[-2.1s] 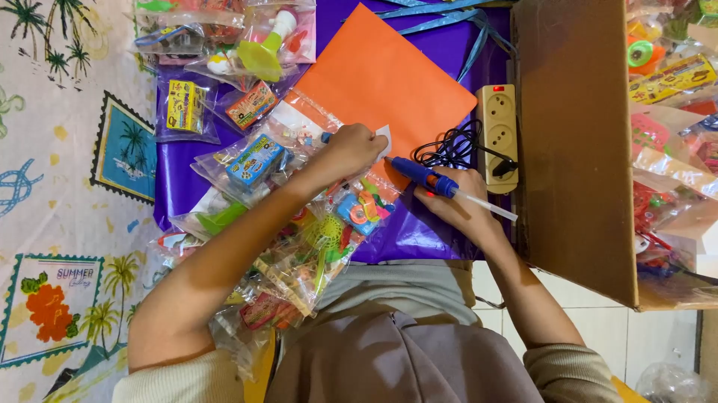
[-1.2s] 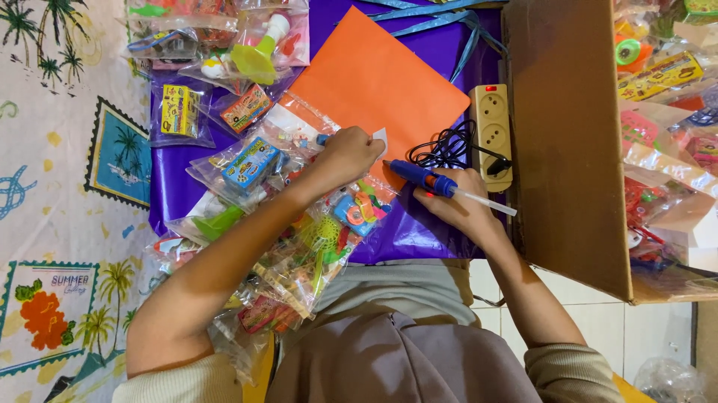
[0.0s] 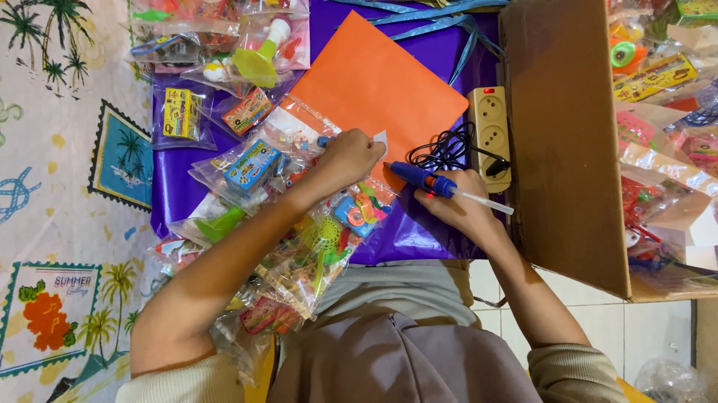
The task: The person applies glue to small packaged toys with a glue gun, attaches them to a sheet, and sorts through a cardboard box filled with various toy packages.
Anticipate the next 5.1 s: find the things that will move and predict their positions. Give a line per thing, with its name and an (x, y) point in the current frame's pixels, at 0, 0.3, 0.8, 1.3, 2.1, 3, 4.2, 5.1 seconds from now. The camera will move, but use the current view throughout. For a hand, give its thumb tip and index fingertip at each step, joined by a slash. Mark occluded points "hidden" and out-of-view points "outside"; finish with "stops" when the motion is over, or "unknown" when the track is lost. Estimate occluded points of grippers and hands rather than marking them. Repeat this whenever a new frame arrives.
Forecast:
blue hot glue gun: (423, 179) (423, 181) (425, 179) (425, 174) (424, 175) (429, 178) (450, 156) (459, 147)
clear packet of blue and orange toys with white header: (361, 208) (362, 209) (362, 209) (362, 208) (363, 208) (363, 208) (367, 212) (376, 201)
left hand: (379, 150)/(367, 173) (379, 150)/(367, 173) (381, 150)/(368, 172) (380, 149)/(367, 170) (380, 148)/(367, 170) (379, 149)/(368, 170) (398, 171)/(379, 180) (410, 193)/(386, 163)
right hand: (418, 192)/(436, 200) (422, 198)/(432, 194) (417, 192)/(432, 194) (415, 187)/(431, 189) (417, 187)/(432, 191) (422, 191)/(437, 196) (430, 165)/(422, 159) (437, 155)/(436, 154)

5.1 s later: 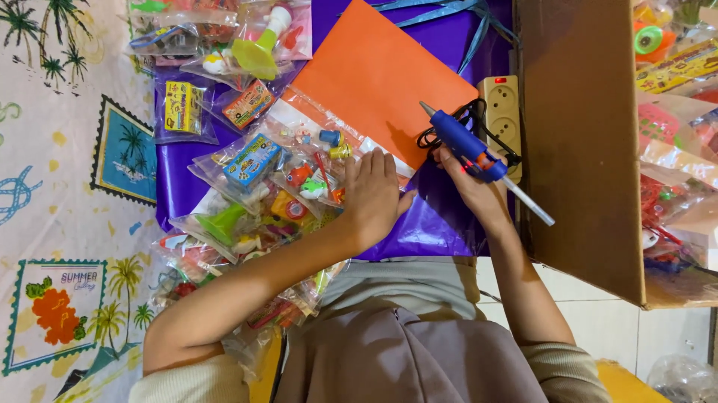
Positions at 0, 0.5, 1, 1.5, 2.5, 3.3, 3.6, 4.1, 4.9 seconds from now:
blue hot glue gun: (464, 143) (379, 116) (372, 108) (432, 72) (479, 81) (482, 149) (481, 166) (457, 192) (446, 192)
left hand: (414, 190)/(389, 159) (405, 198)/(375, 166) (406, 206)/(373, 163) (409, 194)/(378, 155) (415, 191)/(387, 177) (408, 192)/(388, 170) (405, 190)/(385, 161) (400, 177)/(396, 173) (400, 153)/(389, 175)
right hand: (442, 152)/(440, 151) (374, 132)/(382, 136) (354, 124)/(377, 113) (429, 85)/(408, 78) (490, 103)/(446, 98) (448, 176)/(432, 167) (451, 184)/(442, 184) (459, 210)/(462, 191) (454, 204)/(457, 197)

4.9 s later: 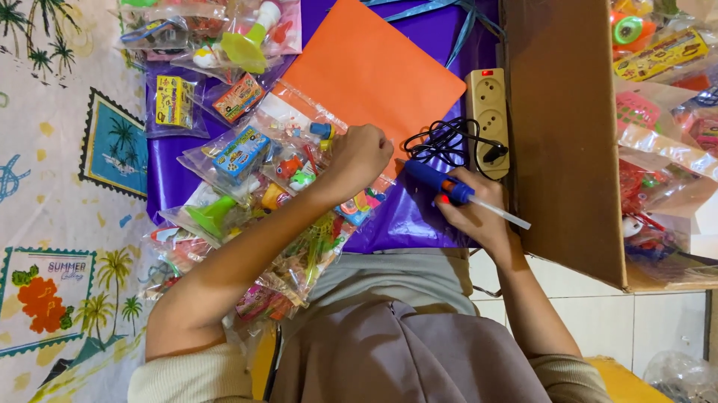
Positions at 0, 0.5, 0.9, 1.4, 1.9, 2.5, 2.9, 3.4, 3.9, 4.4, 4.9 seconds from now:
blue hot glue gun: (435, 181) (428, 178) (428, 178) (430, 179) (432, 179) (435, 180) (437, 180) (439, 181) (455, 166) (435, 131) (402, 125)
clear packet of blue and orange toys with white header: (361, 201) (361, 203) (362, 203) (361, 204) (363, 206) (363, 206) (363, 207) (362, 207) (339, 194) (348, 196) (347, 196)
left hand: (390, 144)/(380, 167) (392, 144)/(384, 160) (394, 143)/(386, 158) (393, 145)/(385, 158) (397, 148)/(386, 160) (396, 146)/(385, 159) (394, 148)/(385, 161) (394, 148)/(384, 163) (399, 180)/(388, 169) (389, 184)/(393, 169) (401, 195)/(393, 176)
right hand: (444, 193)/(446, 186) (433, 191)/(438, 184) (434, 191)/(439, 183) (435, 192)/(442, 184) (438, 192)/(447, 186) (438, 192)/(450, 184) (440, 196)/(453, 184) (442, 198)/(458, 187) (457, 183)/(459, 178) (423, 142)/(425, 139) (388, 154)/(401, 129)

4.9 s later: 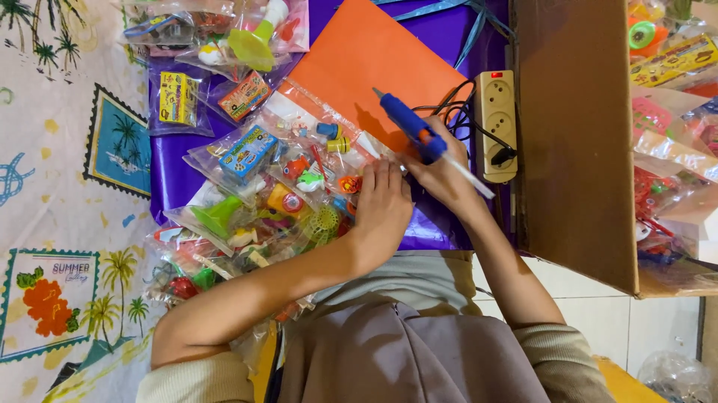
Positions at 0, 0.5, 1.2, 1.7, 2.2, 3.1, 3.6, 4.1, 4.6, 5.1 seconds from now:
blue hot glue gun: (412, 127) (400, 127) (408, 134) (414, 164) (402, 111) (402, 79) (393, 92) (397, 87) (438, 66) (521, 136)
clear packet of blue and orange toys with white header: (353, 197) (350, 196) (349, 198) (350, 199) (351, 198) (347, 199) (337, 198) (336, 196) (349, 207) (349, 207)
left hand: (408, 197)/(400, 177) (399, 196)/(397, 178) (398, 198)/(397, 181) (405, 198)/(401, 176) (400, 195)/(400, 174) (425, 216)/(406, 181) (420, 219)/(398, 188) (413, 217)/(394, 189) (355, 169)/(347, 147) (376, 160)/(375, 149)
right hand: (396, 156)/(410, 131) (399, 155)/(407, 127) (410, 166)/(414, 133) (409, 169)/(430, 154) (425, 107)/(418, 99) (442, 76)/(416, 60) (454, 109)/(408, 67) (430, 113)/(415, 73) (433, 99)/(438, 64) (494, 163)/(480, 136)

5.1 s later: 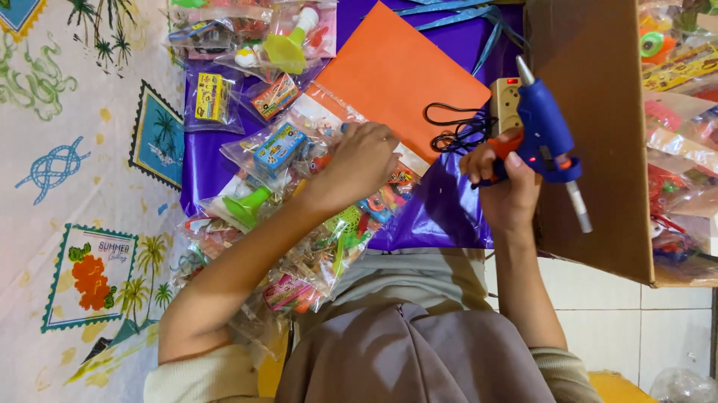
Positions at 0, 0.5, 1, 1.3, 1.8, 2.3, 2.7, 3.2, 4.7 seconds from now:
blue hot glue gun: (543, 130) (533, 168) (580, 194) (518, 190) (350, 214) (338, 212) (339, 215) (369, 221) (369, 221)
left hand: (398, 159)/(396, 150) (396, 152)/(396, 148) (360, 111)/(372, 96) (343, 112)/(347, 102) (257, 95)/(273, 90) (264, 126)/(280, 117) (267, 136)/(283, 125) (287, 147)/(305, 137) (406, 141)/(424, 139)
right hand: (515, 158)/(502, 134) (511, 179)/(484, 161) (532, 198)/(551, 160) (479, 176)/(498, 164) (352, 220)/(363, 192) (368, 237)/(355, 187) (372, 242)/(356, 192) (421, 231)/(402, 187) (545, 220)/(535, 189)

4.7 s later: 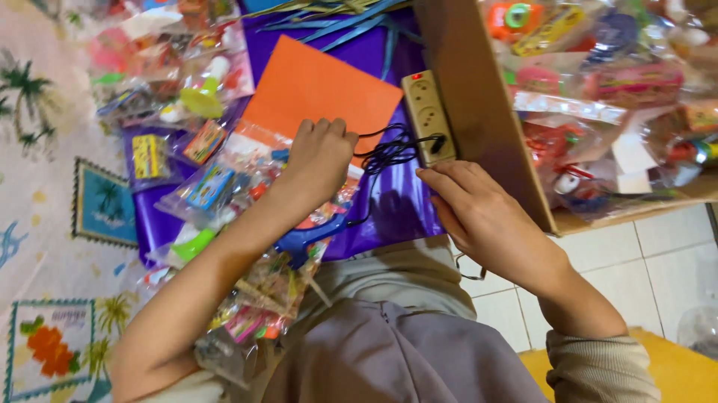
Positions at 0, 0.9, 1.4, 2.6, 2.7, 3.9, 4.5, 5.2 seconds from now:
bagged orange toy camera with green lens: (515, 19) (515, 19) (515, 19) hidden hidden (328, 226) (289, 189) (439, 112)
left hand: (326, 153)/(344, 147) (547, 163)/(547, 158) (562, 162)/(537, 157) (508, 189)/(555, 147) (490, 183)/(526, 124) (321, 263)/(299, 193) (267, 219)/(280, 187) (404, 189)/(384, 108)
right hand: (434, 199)/(419, 173) (525, 171)/(517, 119) (544, 121)/(544, 96) (497, 69)/(484, 10) (496, 78)/(486, 19) (350, 229)/(321, 221) (317, 221)/(281, 120) (483, 127)/(481, 85)

